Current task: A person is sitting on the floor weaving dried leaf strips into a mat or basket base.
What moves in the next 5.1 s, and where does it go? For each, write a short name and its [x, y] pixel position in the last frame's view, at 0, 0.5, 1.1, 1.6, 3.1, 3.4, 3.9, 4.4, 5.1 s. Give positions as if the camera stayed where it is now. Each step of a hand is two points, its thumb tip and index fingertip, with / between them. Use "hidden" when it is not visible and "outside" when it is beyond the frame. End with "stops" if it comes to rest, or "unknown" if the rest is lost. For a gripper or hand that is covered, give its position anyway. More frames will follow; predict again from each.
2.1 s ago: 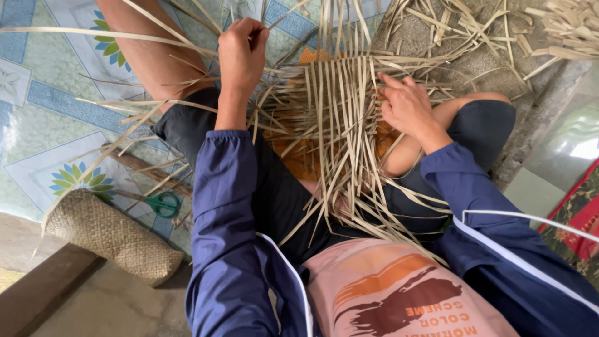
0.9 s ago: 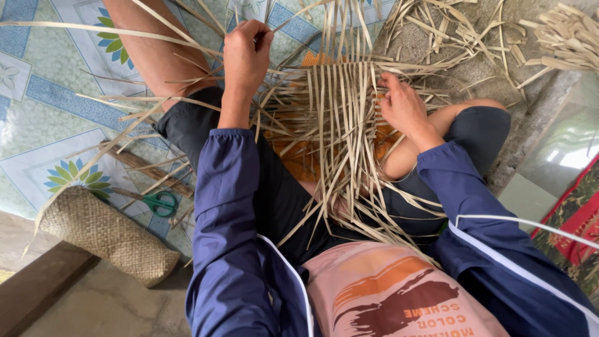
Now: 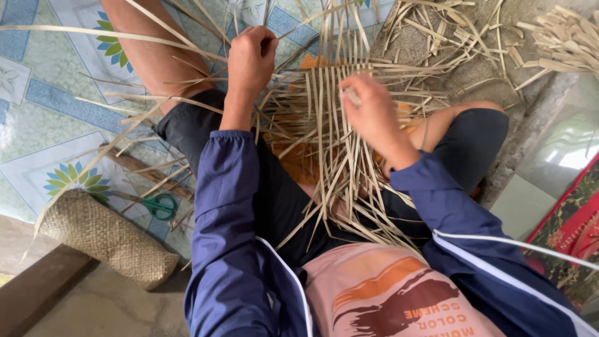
left hand: [275, 41]/[272, 43] [273, 43]/[271, 45] [272, 43]/[270, 43] [270, 44]/[269, 45] [282, 53]/[282, 52] [290, 60]/[291, 58] [303, 69]/[302, 58] [304, 73]/[303, 56] [290, 69]/[296, 61]
right hand: [345, 96]/[342, 83] [290, 115]/[291, 99] [289, 147]/[279, 104] [381, 61]/[360, 52] [342, 65]/[320, 61] [316, 86]/[310, 72] [314, 71]/[310, 66] [313, 62]/[311, 58] outside

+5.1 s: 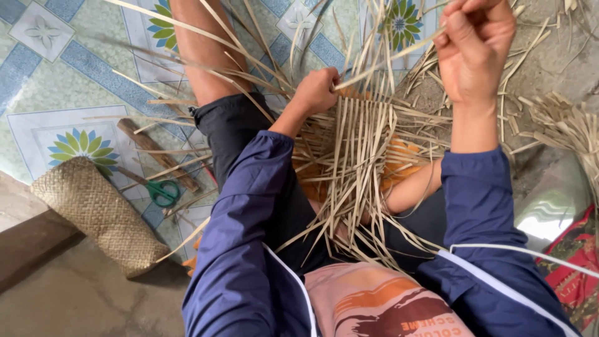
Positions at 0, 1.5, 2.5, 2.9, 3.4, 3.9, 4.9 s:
partly woven mat of dried leaf strips: [358, 137] [363, 140] [350, 149] [349, 150] [352, 150] [352, 152] [358, 149]
left hand: [328, 92]/[335, 87] [366, 102]/[363, 99] [349, 109]/[351, 108] [352, 109]/[355, 108] [354, 106]/[357, 110] [352, 107]/[360, 104] [345, 122]/[352, 117]
right hand: [449, 19]/[463, 8] [390, 104]/[393, 95] [361, 113]/[362, 108] [359, 117]/[360, 108] [360, 125]/[363, 114] [359, 117]/[361, 114] [381, 58]/[383, 69]

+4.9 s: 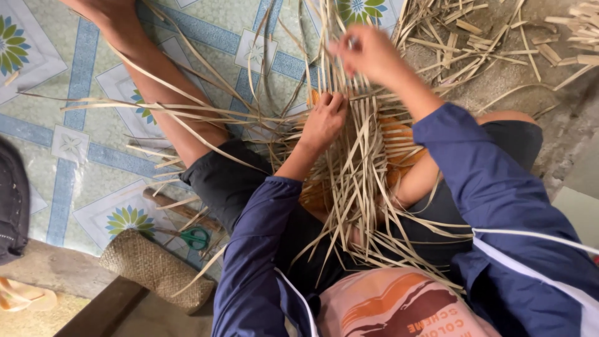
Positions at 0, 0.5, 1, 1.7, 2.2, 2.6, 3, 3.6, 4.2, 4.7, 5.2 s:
left hand: [336, 117]/[343, 108] [341, 109]/[347, 101] [339, 109]/[347, 100] [339, 97]/[340, 101] [332, 93]/[334, 93] [348, 117]/[349, 98] [349, 122]/[347, 107] [350, 106]/[347, 99] [349, 96]/[344, 94] [354, 104]/[353, 102] [350, 132]/[353, 112]
right hand: [336, 44]/[346, 52] [350, 80]/[349, 77] [349, 87]/[350, 85] [357, 115]/[355, 101] [359, 100]/[352, 94] [346, 72]/[349, 79] [352, 86]/[350, 83] [355, 104]/[352, 97] [357, 114]/[358, 92] [359, 96]/[359, 92] [358, 30]/[362, 35]

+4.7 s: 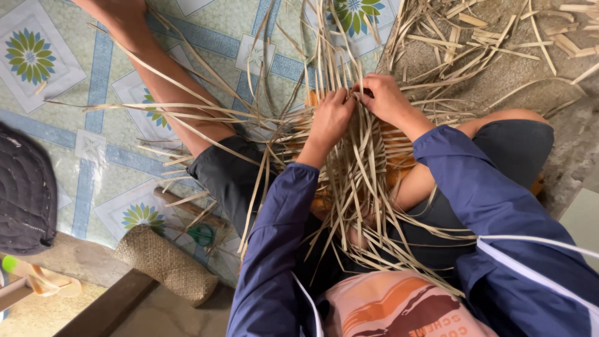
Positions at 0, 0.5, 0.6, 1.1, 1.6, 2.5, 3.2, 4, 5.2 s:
left hand: [351, 103]/[351, 102] [349, 131]/[351, 112] [350, 128]/[350, 112] [350, 104]/[353, 98] [351, 96]/[351, 94] [353, 126]/[355, 111] [360, 101]/[355, 99] [357, 99]/[358, 94] [362, 97]/[361, 96]
right hand: [357, 95]/[356, 91] [344, 32]/[350, 36] [344, 70]/[348, 72] [355, 87]/[356, 86] [364, 104]/[360, 96] [355, 53]/[354, 55] [361, 98]/[368, 101] [362, 100]/[365, 99] [374, 112]/[367, 105]

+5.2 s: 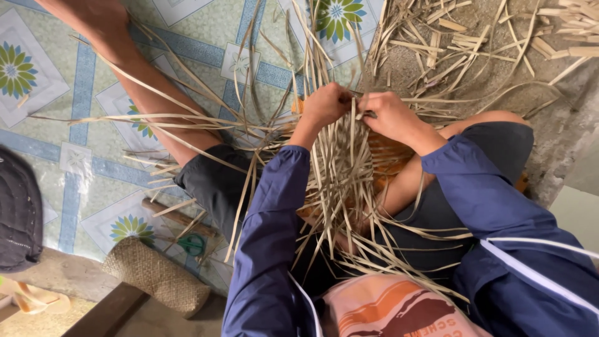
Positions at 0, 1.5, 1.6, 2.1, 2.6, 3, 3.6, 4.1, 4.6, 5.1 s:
partly woven mat of dried leaf strips: [344, 146] [341, 145] [343, 146] [328, 160] [323, 147] [326, 149] stops
left hand: [352, 103]/[351, 103] [353, 106]/[349, 107] [353, 105]/[346, 106] [293, 123]/[283, 119] [294, 115]/[291, 111] [290, 115]/[291, 115] [294, 116]/[296, 116] [295, 117]/[298, 115] [295, 117]/[296, 116] [299, 111]/[300, 118]
right hand: [365, 118]/[357, 112] [361, 32]/outside [363, 51]/[387, 21] [312, 122]/[306, 119] [295, 105]/[293, 103] [294, 106]/[296, 105] [301, 127]/[297, 124] [306, 125]/[301, 117] [306, 108]/[304, 93] [304, 122]/[300, 119]

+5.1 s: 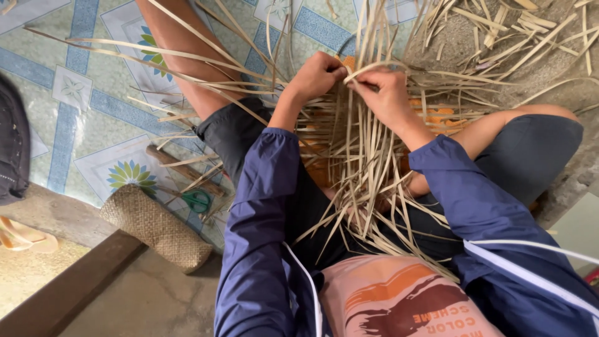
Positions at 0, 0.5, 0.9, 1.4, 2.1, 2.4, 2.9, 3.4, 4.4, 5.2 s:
left hand: [343, 72]/[342, 79] [344, 79]/[344, 81] [339, 81]/[346, 75] [346, 83]/[352, 78] [337, 86]/[347, 84] [344, 81]/[348, 84] [353, 85]/[349, 90] [353, 82]/[352, 87] [357, 92]/[360, 88] [353, 85]/[361, 79]
right hand: [352, 84]/[349, 79] [352, 86]/[350, 79] [359, 67]/[354, 68] [359, 70]/[362, 60] [360, 73]/[358, 64] [355, 86]/[358, 88] [359, 95]/[357, 86] [364, 71]/[381, 44] [362, 80]/[365, 67] [355, 102]/[366, 95]

